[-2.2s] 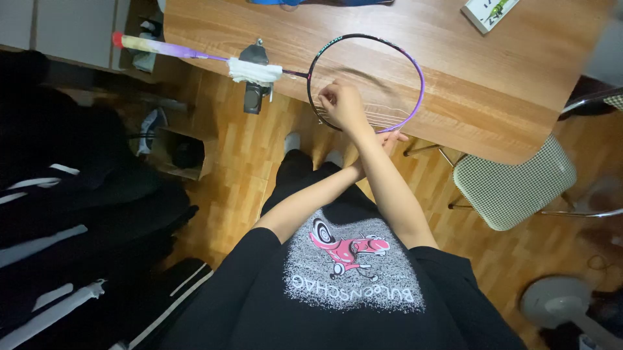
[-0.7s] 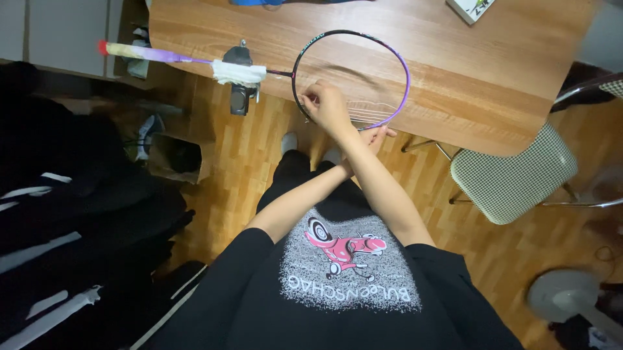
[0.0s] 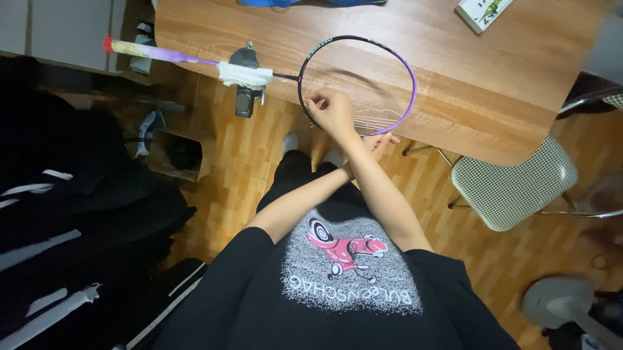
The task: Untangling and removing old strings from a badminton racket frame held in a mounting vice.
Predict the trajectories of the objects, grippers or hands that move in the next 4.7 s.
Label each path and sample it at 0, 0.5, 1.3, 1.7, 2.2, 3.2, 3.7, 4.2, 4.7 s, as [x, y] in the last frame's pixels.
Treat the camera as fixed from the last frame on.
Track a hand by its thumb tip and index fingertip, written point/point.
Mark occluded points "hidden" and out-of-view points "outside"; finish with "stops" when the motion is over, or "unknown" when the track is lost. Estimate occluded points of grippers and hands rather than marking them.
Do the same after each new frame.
white racket string: [366, 120] [367, 119] [365, 119] [365, 118] [363, 121] [343, 120] [334, 119] [247, 117] [288, 118]
left hand: [391, 136]/[397, 143] [390, 137]/[397, 143] [389, 136]/[394, 142] [389, 135]/[394, 141] [363, 148]/[368, 139] [286, 120]/[290, 101] [263, 100]/[266, 101] outside/[2, 166] [269, 154]/[273, 151]
right hand: [308, 101]/[311, 100] [307, 103]/[310, 102] [307, 101]/[309, 100] [303, 102]/[305, 99] [304, 102]/[306, 100] [291, 102]/[293, 99] [272, 111]/[271, 92] [275, 118]/[266, 110] [173, 228]/[170, 235]

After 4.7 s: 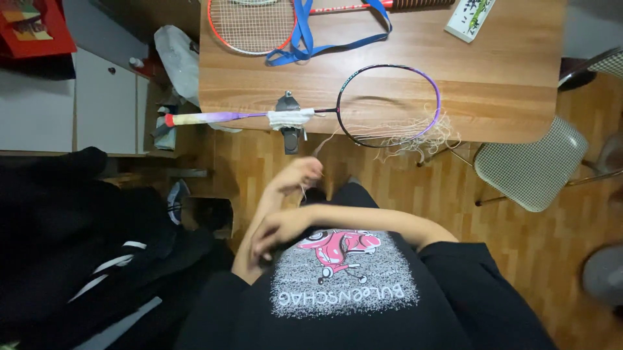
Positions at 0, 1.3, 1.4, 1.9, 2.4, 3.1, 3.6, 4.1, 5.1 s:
white racket string: [336, 134] [361, 127] [345, 124] [373, 127] [360, 125] [358, 125] [361, 125] [350, 126] [342, 125]
left hand: [316, 174]/[319, 170] [156, 192]/[155, 196] [201, 175]/[185, 179] [193, 159]/[202, 157] [317, 157]/[321, 160] [260, 162]/[255, 172] [249, 184]/[243, 184] [318, 154]/[324, 157] [322, 149]/[321, 157]
right hand: [260, 255]/[255, 264] [327, 134]/[323, 134] [294, 175]/[294, 177] [346, 121]/[335, 116] [299, 201]/[291, 201] [297, 193]/[303, 192] [332, 139]/[330, 132] [313, 188]/[308, 184] [352, 167]/[353, 152]

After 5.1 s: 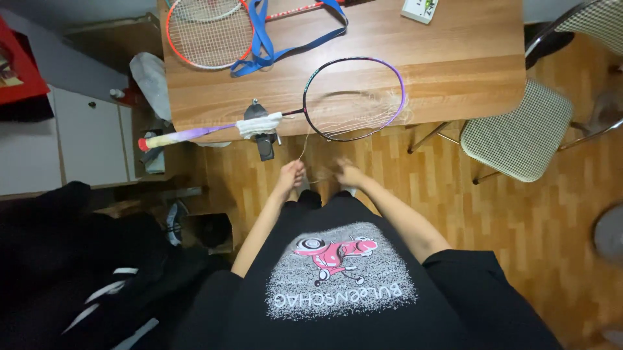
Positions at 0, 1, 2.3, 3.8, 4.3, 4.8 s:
white racket string: [316, 134] [316, 133] [327, 131] [323, 127] [323, 118] [296, 129]
left hand: [299, 161]/[299, 169] [298, 162]/[299, 167] [256, 242]/[250, 247] [300, 133]/[308, 134] [283, 148]/[287, 140] [284, 130]/[287, 127]
right hand: [333, 174]/[332, 158] [338, 163]/[334, 147] [316, 155]/[318, 162] [387, 222]/[392, 219] [293, 133]/[298, 116] [295, 174]/[283, 165]

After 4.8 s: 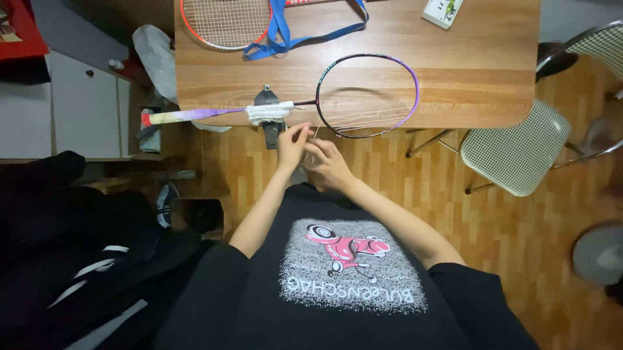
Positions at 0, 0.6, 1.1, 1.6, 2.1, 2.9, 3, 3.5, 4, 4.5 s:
white racket string: [319, 128] [322, 134] [320, 131] [319, 129] [320, 129] [352, 110] [357, 109] [352, 118] [359, 115] [364, 114]
left hand: [305, 128]/[308, 125] [309, 115]/[312, 114] [311, 113]/[313, 113] [312, 112]/[313, 110] [312, 111]/[315, 110] [335, 94]/[323, 89] [348, 88]/[346, 84] [417, 97]/[415, 94] [426, 95]/[420, 96] [428, 95]/[427, 93]
right hand: [314, 174]/[304, 165] [330, 150]/[331, 160] [325, 143]/[330, 154] [322, 144]/[327, 153] [323, 143]/[328, 153] [331, 141]/[333, 151] [334, 143]/[333, 149] [343, 143]/[350, 149] [350, 140]/[358, 147] [355, 142]/[361, 148]

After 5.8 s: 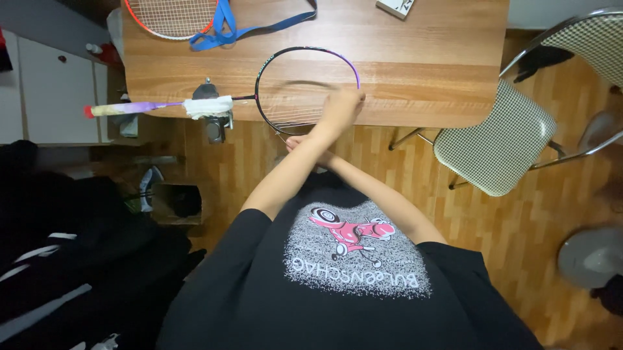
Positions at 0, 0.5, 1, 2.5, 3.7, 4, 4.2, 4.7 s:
white racket string: [294, 115] [323, 111] [333, 108] [335, 128] [338, 121] [343, 124] [340, 121] [337, 117]
left hand: [366, 105]/[366, 97] [395, 119]/[394, 118] [358, 116]/[365, 114] [395, 205]/[399, 208] [385, 122]/[391, 119] [400, 204]/[404, 211] [398, 187]/[400, 191] [378, 112]/[386, 116]
right hand: [287, 143]/[293, 152] [379, 109]/[371, 101] [406, 78]/[395, 81] [422, 155]/[415, 154] [479, 202]/[486, 206] [392, 150]/[384, 149] [411, 153]/[415, 162] [417, 124]/[412, 124]

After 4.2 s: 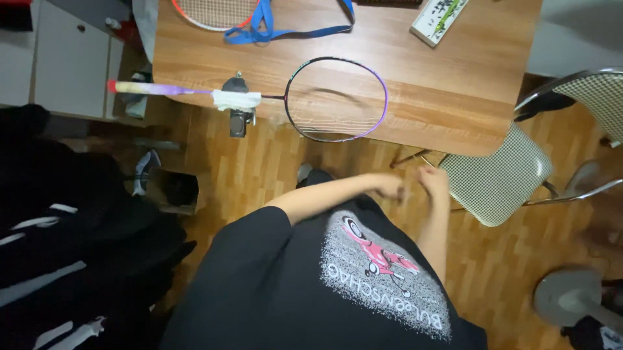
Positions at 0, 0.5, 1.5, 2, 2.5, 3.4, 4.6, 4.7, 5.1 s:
white racket string: [350, 126] [349, 121] [338, 122] [338, 119] [329, 126] [340, 120] [344, 115] stops
left hand: [399, 200]/[399, 204] [390, 122]/[398, 127] [291, 115]/[279, 103] [282, 108]/[279, 107] [254, 157]/[256, 162] [283, 107]/[279, 99] [278, 113]/[274, 110] [277, 116]/[269, 105] [262, 113]/[258, 109]
right hand: [415, 167]/[418, 177] [427, 140]/[421, 139] [399, 111]/[395, 120] [396, 113]/[393, 122] [402, 115]/[400, 124] [408, 108]/[401, 119] [421, 112]/[415, 115] [438, 121]/[434, 117] [605, 244]/[600, 237]

